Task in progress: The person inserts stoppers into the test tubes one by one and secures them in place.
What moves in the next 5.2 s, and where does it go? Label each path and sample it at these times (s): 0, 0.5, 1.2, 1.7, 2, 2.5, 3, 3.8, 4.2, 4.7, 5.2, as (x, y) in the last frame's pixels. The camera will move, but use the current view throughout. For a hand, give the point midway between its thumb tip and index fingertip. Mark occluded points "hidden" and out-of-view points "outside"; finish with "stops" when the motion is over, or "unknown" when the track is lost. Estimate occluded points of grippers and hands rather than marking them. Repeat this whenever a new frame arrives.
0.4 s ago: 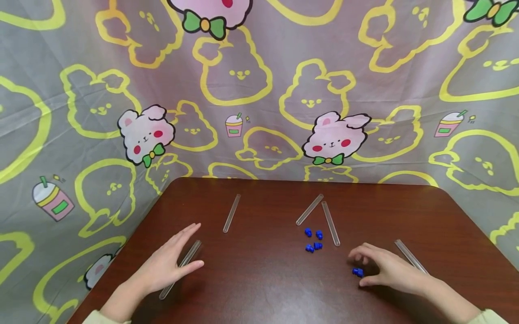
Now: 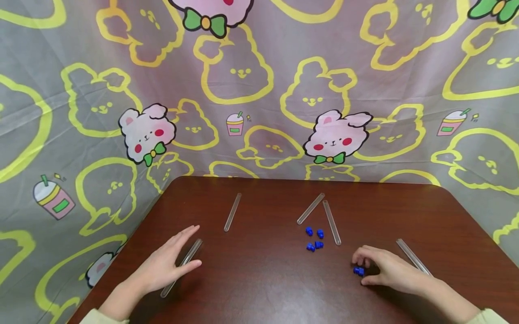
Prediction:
clear test tube: (182, 267) (182, 267) (182, 267) (183, 268) (182, 268) (181, 266) (180, 260) (180, 258) (186, 253) (200, 246) (215, 240)
blue stopper: (358, 271) (358, 271) (357, 269) (358, 265) (357, 263) (359, 258) (361, 256) (363, 246) (362, 242) (358, 231) (346, 223)
left hand: (199, 245) (197, 248) (191, 254) (192, 256) (192, 258) (190, 260) (187, 259) (188, 258) (192, 252) (205, 247) (221, 241)
right hand: (357, 275) (358, 275) (356, 273) (357, 269) (357, 267) (357, 262) (362, 260) (362, 250) (361, 247) (357, 236) (345, 226)

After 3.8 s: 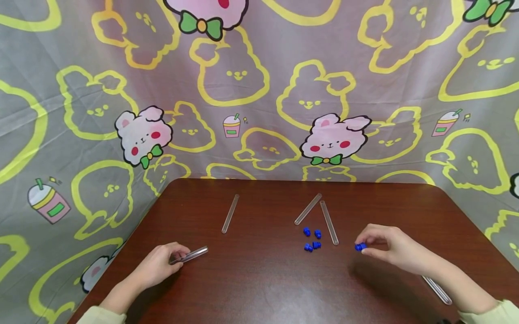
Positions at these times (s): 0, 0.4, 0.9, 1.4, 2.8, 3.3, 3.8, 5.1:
clear test tube: (178, 261) (183, 255) (198, 249) (212, 242) (261, 234) (269, 233) (271, 233) (274, 236)
blue stopper: (360, 247) (359, 242) (354, 231) (343, 223) (315, 214) (304, 218) (302, 221) (302, 224)
left hand: (185, 260) (189, 254) (202, 249) (218, 243) (267, 234) (273, 234) (276, 235) (279, 236)
right hand: (359, 250) (357, 247) (353, 236) (342, 226) (315, 217) (304, 222) (301, 224) (299, 228)

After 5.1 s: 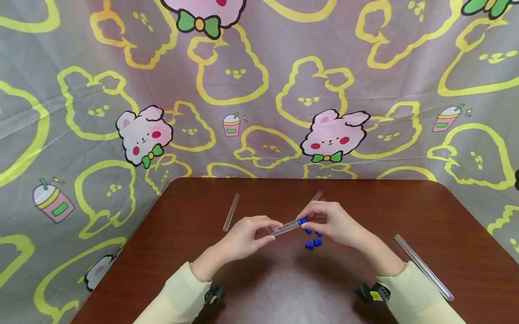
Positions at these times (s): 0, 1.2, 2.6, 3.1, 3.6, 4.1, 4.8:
clear test tube: (274, 233) (239, 249) (200, 233) (197, 234) stops
blue stopper: (302, 221) (264, 234) (217, 208) (213, 209) (213, 214) stops
left hand: (279, 234) (243, 251) (204, 229) (201, 229) (201, 232) (200, 233) (197, 230)
right hand: (299, 226) (313, 231) (331, 241) (338, 244) (340, 243) stops

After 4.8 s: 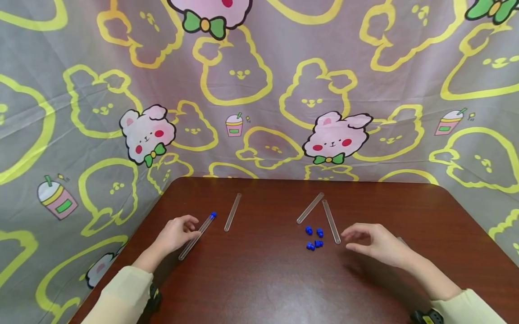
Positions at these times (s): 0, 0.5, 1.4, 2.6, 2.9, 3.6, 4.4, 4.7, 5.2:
blue stopper: (311, 247) (311, 247) (311, 247) (311, 247) (311, 247) (310, 248) (320, 244) (325, 243) (336, 242)
left hand: (198, 230) (202, 226) (210, 227) (221, 215) (223, 212) (223, 211) (229, 204) stops
right hand: (344, 243) (339, 241) (324, 238) (309, 246) (309, 249) (308, 251) (315, 246) (322, 246) (332, 245)

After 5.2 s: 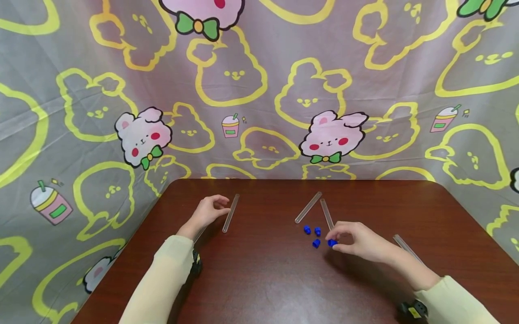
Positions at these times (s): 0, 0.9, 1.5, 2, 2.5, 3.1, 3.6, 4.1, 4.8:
clear test tube: (231, 213) (230, 213) (232, 214) (232, 213) (232, 212) (244, 212) (248, 217) (256, 227) (264, 232)
blue stopper: (332, 242) (347, 243) (349, 242) (348, 239) (347, 235) (344, 226) (338, 217) (329, 214) (319, 216)
left hand: (228, 207) (229, 210) (232, 213) (233, 213) (232, 210) (243, 214) (249, 220) (255, 230) (264, 235)
right hand: (330, 245) (343, 246) (346, 246) (346, 243) (343, 237) (341, 229) (335, 219) (327, 217) (318, 218)

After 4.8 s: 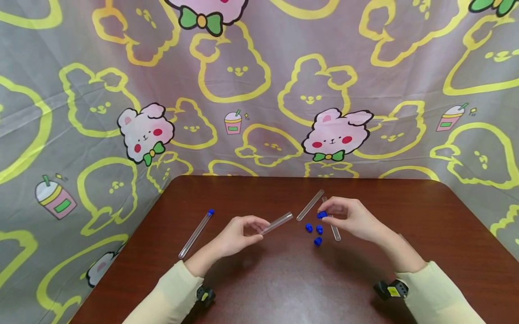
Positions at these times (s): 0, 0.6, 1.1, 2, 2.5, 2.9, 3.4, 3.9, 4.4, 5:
clear test tube: (266, 230) (270, 235) (272, 236) (273, 237) (275, 239) (276, 240) (277, 238) (275, 239) (268, 240) (252, 241)
blue stopper: (322, 215) (312, 217) (307, 219) (305, 222) (306, 226) (307, 226) (306, 225) (301, 226) (294, 226) (277, 226)
left hand: (266, 233) (271, 238) (273, 238) (275, 239) (276, 241) (278, 243) (278, 241) (280, 239) (272, 241) (257, 241)
right hand: (321, 217) (311, 220) (307, 222) (304, 225) (304, 230) (304, 230) (303, 229) (299, 229) (304, 228) (314, 231)

